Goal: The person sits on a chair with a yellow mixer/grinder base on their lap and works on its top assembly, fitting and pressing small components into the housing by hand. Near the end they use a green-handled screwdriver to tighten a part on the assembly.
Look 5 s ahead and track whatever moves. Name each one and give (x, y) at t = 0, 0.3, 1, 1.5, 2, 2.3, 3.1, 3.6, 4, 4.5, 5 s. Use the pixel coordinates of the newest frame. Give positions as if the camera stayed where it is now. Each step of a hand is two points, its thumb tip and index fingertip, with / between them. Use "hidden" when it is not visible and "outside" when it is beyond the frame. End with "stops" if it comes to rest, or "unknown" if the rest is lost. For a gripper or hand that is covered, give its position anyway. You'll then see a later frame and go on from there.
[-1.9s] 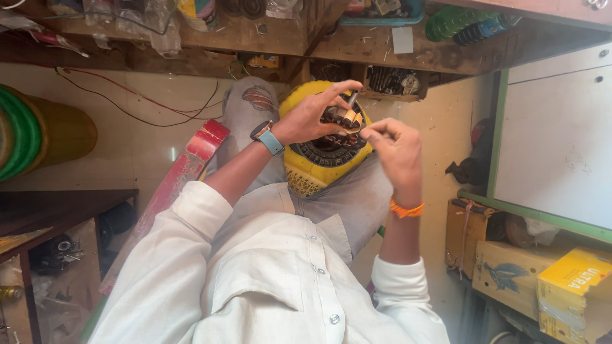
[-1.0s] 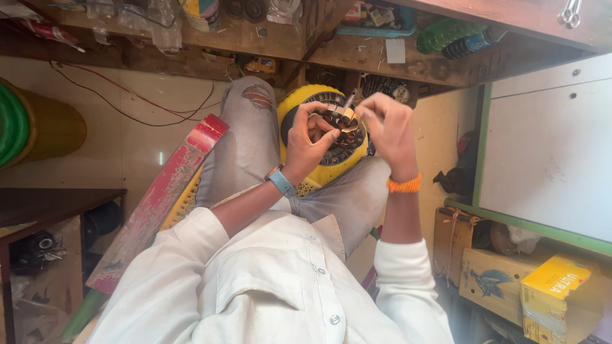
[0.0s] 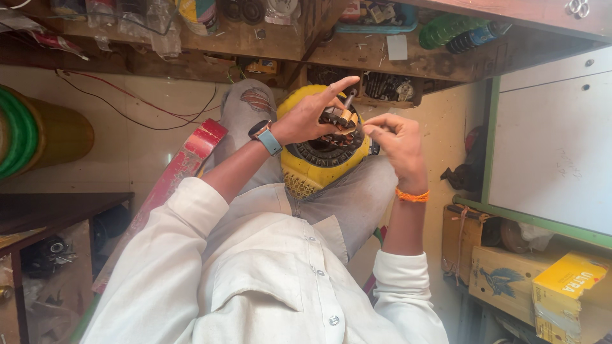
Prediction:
thin copper winding wire: (356, 128) (343, 135) (349, 126) (352, 124) (351, 127) (356, 121) (348, 137) (333, 162) (333, 167) (351, 126) (352, 126)
left hand: (344, 134)/(355, 76) (342, 132)/(367, 99) (337, 137)/(331, 137) (336, 125)/(331, 129) (337, 128)/(329, 130) (337, 129)/(340, 113) (341, 133)/(365, 81) (328, 167)/(332, 158) (335, 169)/(349, 147) (332, 133)/(334, 131) (336, 135)/(334, 134)
right hand: (368, 129)/(366, 128) (340, 145)/(345, 142) (362, 119)/(365, 117) (349, 98)/(348, 99) (352, 101)/(353, 102) (354, 109)/(356, 110) (347, 145)/(348, 143) (341, 167)/(344, 163) (336, 172)/(337, 170) (359, 105)/(361, 106) (356, 98)/(357, 101)

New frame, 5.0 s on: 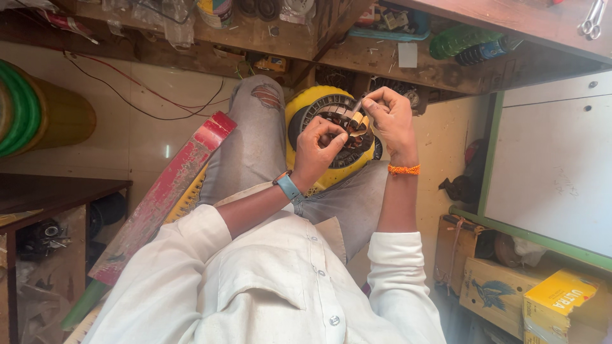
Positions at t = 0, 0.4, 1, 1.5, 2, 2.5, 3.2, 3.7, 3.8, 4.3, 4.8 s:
thin copper winding wire: (360, 130) (362, 125) (379, 135) (338, 157) (359, 136) (361, 131) (373, 135) (339, 152) (332, 158) (358, 133) (362, 131)
left hand: (343, 138)/(342, 137) (339, 135)/(333, 128) (349, 140)/(374, 86) (352, 138)/(376, 111) (348, 144)/(344, 139) (345, 131)/(339, 132) (351, 138)/(372, 79) (353, 137)/(374, 111) (349, 138)/(370, 113) (352, 144)/(348, 144) (350, 134)/(345, 139)
right hand: (366, 102)/(366, 105) (366, 107)/(369, 107) (402, 133)/(401, 134) (333, 162)/(337, 162) (371, 137)/(372, 135) (358, 110)/(354, 110) (394, 132)/(393, 135) (334, 157)/(337, 155) (326, 165)/(329, 163) (367, 127)/(371, 127) (360, 107)/(360, 111)

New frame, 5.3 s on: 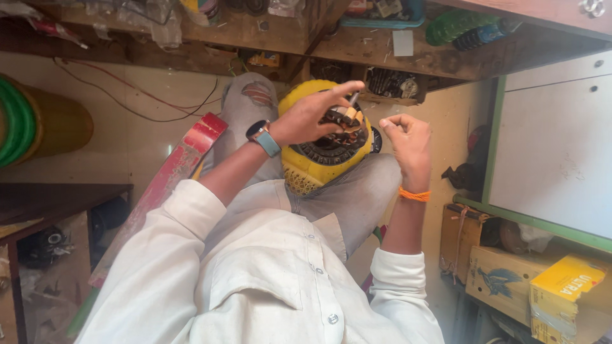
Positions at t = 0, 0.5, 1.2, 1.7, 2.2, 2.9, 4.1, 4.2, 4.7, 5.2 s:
thin copper winding wire: (370, 126) (346, 138) (355, 122) (356, 124) (358, 122) (359, 129) (357, 124) (358, 125) (368, 127) (363, 134)
left hand: (340, 135)/(361, 83) (344, 131)/(359, 82) (338, 128)/(333, 128) (338, 127)/(332, 128) (337, 128)/(332, 118) (342, 134)/(364, 99) (344, 127)/(340, 126) (344, 131)/(339, 129) (343, 135)/(368, 84) (347, 132)/(365, 74)
right hand: (383, 123)/(384, 125) (341, 146)/(344, 144) (369, 106)/(371, 105) (354, 107)/(348, 110) (355, 107)/(353, 108) (368, 132)/(367, 131) (356, 94)/(360, 97) (354, 94)/(357, 97) (384, 115)/(385, 118) (367, 139)/(367, 139)

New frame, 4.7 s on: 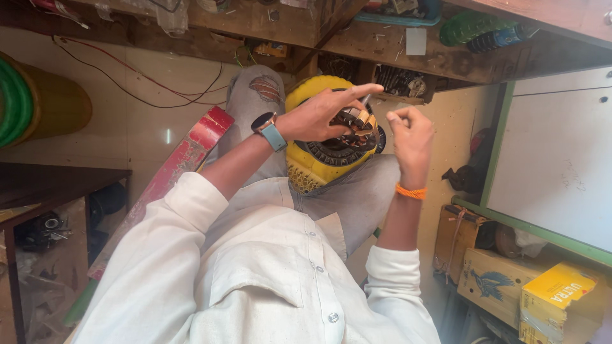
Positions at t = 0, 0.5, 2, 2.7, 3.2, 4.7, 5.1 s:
thin copper winding wire: (374, 127) (369, 134) (372, 123) (345, 148) (366, 142) (358, 139) (344, 164)
left hand: (349, 134)/(379, 85) (353, 132)/(376, 74) (352, 128)/(369, 100) (347, 133)/(386, 95) (352, 146)/(350, 141) (357, 132)/(387, 101) (341, 161)/(352, 155)
right hand: (391, 116)/(392, 119) (373, 140)/(373, 140) (377, 114)/(379, 113) (340, 154)/(343, 154) (375, 144)/(375, 139) (354, 147)/(358, 144) (343, 172)/(347, 167)

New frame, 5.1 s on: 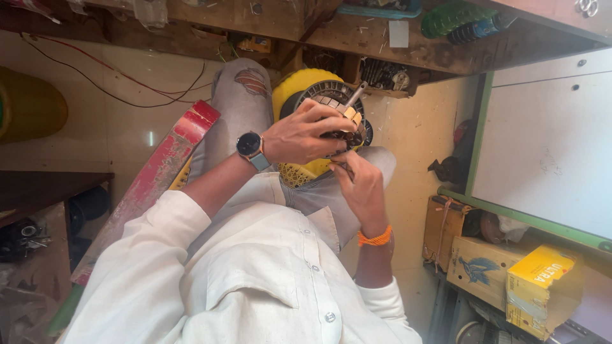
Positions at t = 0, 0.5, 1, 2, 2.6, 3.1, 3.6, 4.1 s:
thin copper winding wire: (334, 159) (357, 115) (356, 119) (362, 122) (352, 131) (339, 152) (352, 111) (355, 118)
left hand: (331, 156)/(341, 148) (335, 122)/(329, 124) (338, 116)/(333, 122) (347, 131)/(355, 97) (343, 128)/(359, 105) (340, 145)/(353, 137) (340, 114)/(338, 114) (338, 117)/(333, 117)
right hand: (333, 166)/(337, 161) (371, 89)/(372, 90) (357, 100)/(354, 98) (364, 107)/(362, 107) (355, 138)/(356, 136) (337, 156)/(340, 155) (356, 101)/(359, 101) (352, 101)/(349, 103)

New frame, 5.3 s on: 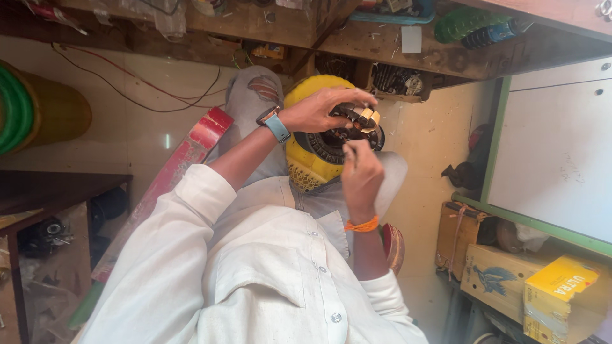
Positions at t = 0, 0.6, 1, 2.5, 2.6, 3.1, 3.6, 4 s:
thin copper winding wire: (350, 140) (350, 159) (342, 159) (375, 124) (374, 127) (347, 144) (364, 140) (367, 123)
left hand: (352, 129)/(377, 100) (344, 170)/(347, 160) (344, 160)/(347, 151) (349, 133)/(373, 78) (350, 135)/(372, 79) (351, 134)/(376, 104) (356, 143)/(355, 136) (346, 126)/(343, 124)
right hand: (346, 145)/(349, 145) (354, 162)/(357, 160) (342, 162)/(346, 159) (385, 120)/(385, 124) (389, 125)/(389, 129) (340, 150)/(343, 150) (374, 145)/(377, 143) (367, 97)/(369, 99)

